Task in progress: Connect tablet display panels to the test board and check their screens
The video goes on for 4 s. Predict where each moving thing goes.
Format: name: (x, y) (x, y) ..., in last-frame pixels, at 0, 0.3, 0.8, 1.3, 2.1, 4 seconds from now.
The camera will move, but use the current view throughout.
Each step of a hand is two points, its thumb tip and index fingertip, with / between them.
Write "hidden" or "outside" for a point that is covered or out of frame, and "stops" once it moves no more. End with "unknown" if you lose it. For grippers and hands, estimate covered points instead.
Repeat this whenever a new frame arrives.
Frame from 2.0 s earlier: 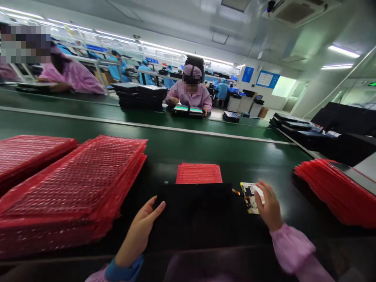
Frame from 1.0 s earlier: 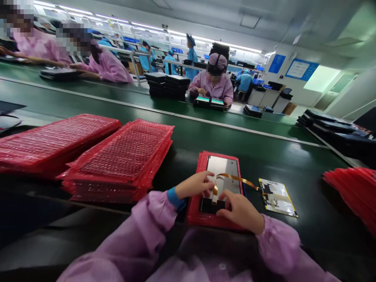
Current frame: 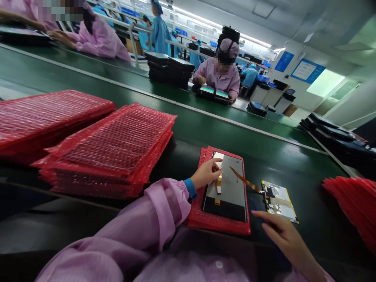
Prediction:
orange flex cable: (241, 178) (240, 176) (236, 175) (234, 175) (283, 191) outside
blue pen-shaped tool: hidden (249, 205) (240, 204) (264, 211) stops
left hand: (221, 172)/(224, 162) (220, 168)/(221, 162) (218, 168)/(220, 164) (212, 164)/(213, 162) (204, 167)/(201, 158) (117, 122)/(118, 125)
right hand: (261, 223)/(252, 213) (234, 192)/(235, 199) (226, 191)/(229, 204) (250, 197)/(247, 201) (273, 189)/(279, 180) (239, 199)/(238, 185)

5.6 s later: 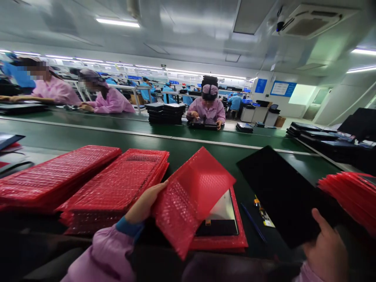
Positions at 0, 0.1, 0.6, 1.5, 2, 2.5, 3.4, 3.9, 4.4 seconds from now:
tablet display panel: (288, 196) (289, 192) (220, 197) (214, 198) stops
red bubble wrap sleeve: (193, 197) (199, 194) (197, 210) (193, 197) stops
orange flex cable: (261, 210) (261, 210) (261, 210) (242, 200) (222, 199) (211, 198) (210, 193) (208, 195) (211, 194)
left hand: (173, 182)/(176, 190) (182, 189)/(184, 195) (199, 205)/(202, 205) (198, 211)/(198, 201) (212, 233)/(212, 217) (212, 226)/(208, 205) (205, 238)/(208, 232) (204, 238)/(205, 237) (204, 237)/(211, 228)
right hand: (303, 224)/(305, 209) (301, 226)/(303, 210) (213, 219)/(201, 207) (239, 208)/(235, 206) (216, 235)/(208, 218) (217, 232)/(218, 219) (208, 215)/(212, 217) (207, 218)/(210, 218) (208, 219)/(209, 220)

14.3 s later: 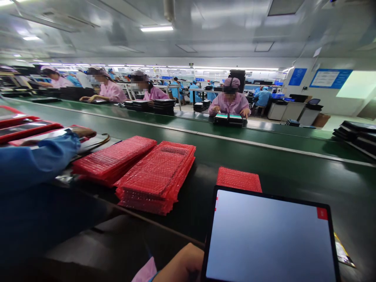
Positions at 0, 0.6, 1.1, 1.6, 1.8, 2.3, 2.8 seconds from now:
tablet display panel: (271, 241) (270, 243) (268, 235) (268, 233) (264, 232) (257, 227) (247, 220)
left hand: outside outside (224, 281)/outside (222, 272)/outside (219, 268)/(219, 280) (213, 251)/(210, 257) (210, 236)/(206, 242)

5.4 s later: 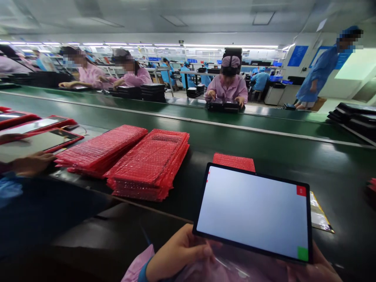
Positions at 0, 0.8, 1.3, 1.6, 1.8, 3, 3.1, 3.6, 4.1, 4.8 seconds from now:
tablet display panel: (254, 213) (240, 203) (238, 202) (235, 201) (234, 202) (231, 202) (231, 202) (234, 202) (229, 199) (228, 198)
clear protective film: (250, 266) hidden hidden hidden (233, 210) (232, 202) (232, 202) (234, 202) (229, 199) (228, 198)

